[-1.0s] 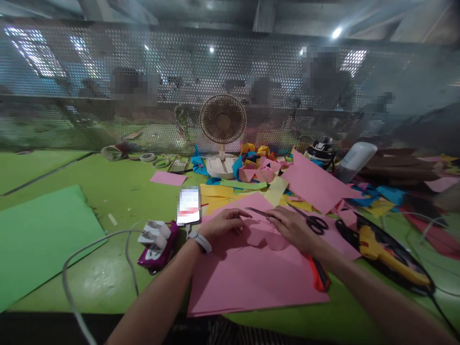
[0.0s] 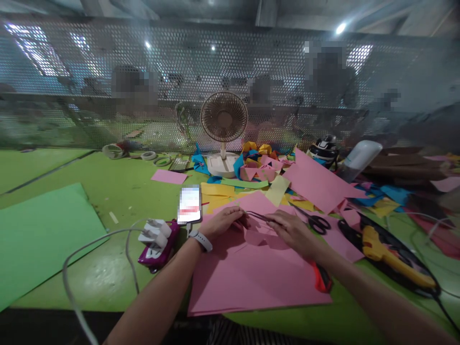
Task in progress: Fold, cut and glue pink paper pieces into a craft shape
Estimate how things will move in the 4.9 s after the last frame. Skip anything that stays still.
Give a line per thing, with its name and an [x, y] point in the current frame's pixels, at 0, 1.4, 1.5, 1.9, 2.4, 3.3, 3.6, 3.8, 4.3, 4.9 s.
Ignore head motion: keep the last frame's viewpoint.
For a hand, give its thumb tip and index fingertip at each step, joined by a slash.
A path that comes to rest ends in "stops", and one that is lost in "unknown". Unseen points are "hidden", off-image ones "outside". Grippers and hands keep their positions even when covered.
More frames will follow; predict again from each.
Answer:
metal tweezers: [265, 218] [268, 218] [268, 219] [268, 218] [270, 218] [269, 219] [269, 219] [270, 219] [282, 231] [280, 235]
folded pink paper piece: [263, 235] [265, 237] [265, 237] [265, 236] [266, 236] [265, 236] [266, 236] [266, 237] [270, 239] [272, 241]
left hand: [246, 211]/[248, 221] [248, 213]/[249, 221] [248, 213]/[249, 221] [249, 213]/[249, 221] [248, 213]/[251, 220] [252, 218]/[253, 226] [251, 219]/[252, 225] [251, 219]/[252, 226] [249, 213]/[252, 215] [249, 233]/[252, 236]
right hand: [272, 224]/[261, 219] [272, 223]/[267, 222] [272, 223]/[267, 221] [272, 223]/[267, 222] [274, 222]/[268, 221] [272, 223]/[267, 221] [273, 223]/[267, 221] [273, 224]/[267, 222] [288, 235]/[279, 233] [287, 238]/[278, 239]

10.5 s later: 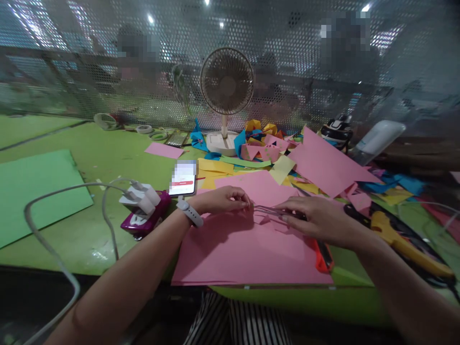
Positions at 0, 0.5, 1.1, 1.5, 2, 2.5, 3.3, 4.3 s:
left hand: [252, 207]/[253, 211] [251, 208]/[253, 210] [250, 208]/[252, 211] [244, 197]/[245, 199] [243, 182]/[240, 195] [239, 186]/[244, 193] [239, 191]/[246, 195] [253, 211]/[253, 204]

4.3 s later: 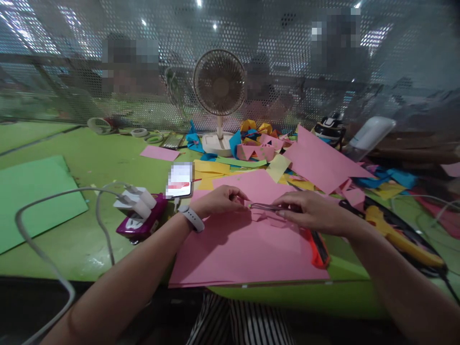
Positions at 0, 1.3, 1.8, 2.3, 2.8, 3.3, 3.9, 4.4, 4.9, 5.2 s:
metal tweezers: [275, 208] [275, 209] [275, 207] [276, 200] [283, 190] [271, 195] stops
yellow hot glue gun: [395, 235] [395, 235] [395, 235] [395, 235] [395, 235] [395, 235] [395, 235] [388, 230] [384, 228] [400, 226]
left hand: [250, 211]/[249, 203] [246, 209]/[246, 206] [248, 208]/[247, 204] [250, 183]/[248, 205] [247, 184]/[236, 201] [240, 185]/[245, 192] [242, 191]/[246, 188] [238, 187]/[242, 186] [248, 208]/[250, 203] [248, 213]/[249, 206]
right hand: [281, 213]/[271, 211] [279, 213]/[272, 213] [283, 211]/[272, 211] [284, 205]/[274, 202] [292, 196]/[282, 190] [281, 190]/[275, 185] [286, 183]/[279, 181] [336, 209]/[326, 202] [386, 238]/[386, 227] [394, 238]/[402, 228]

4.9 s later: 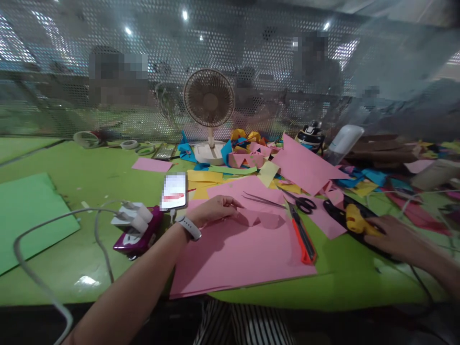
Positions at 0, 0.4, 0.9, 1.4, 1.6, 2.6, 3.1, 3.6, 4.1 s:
yellow hot glue gun: [362, 223] [374, 221] [296, 219] [282, 223] [275, 225] [273, 225] [273, 225] [273, 224] hidden
folded pink paper piece: [259, 218] [261, 221] [259, 220] [251, 218] stops
right hand: [365, 232]/[364, 222] [371, 231]/[377, 223] [297, 231]/[294, 225] unknown

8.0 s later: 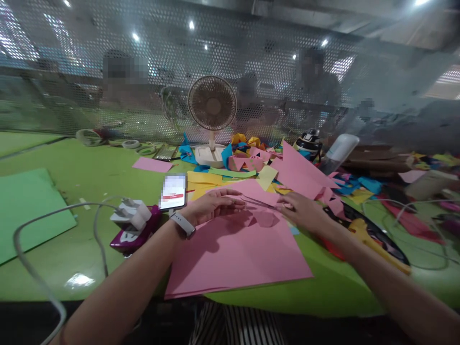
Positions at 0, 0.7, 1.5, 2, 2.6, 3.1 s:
metal tweezers: [263, 203] [271, 193] [273, 194] [283, 186] [275, 195] [274, 196]
left hand: [238, 201]/[241, 194] [238, 201]/[242, 196] [238, 203]/[243, 196] [238, 201]/[243, 193] [244, 206]/[251, 196] [246, 208]/[252, 197]
right hand: [281, 207]/[279, 206] [280, 189]/[278, 191] [276, 189]/[275, 190] [294, 180]/[291, 182] [283, 189]/[282, 187] [282, 191]/[281, 188]

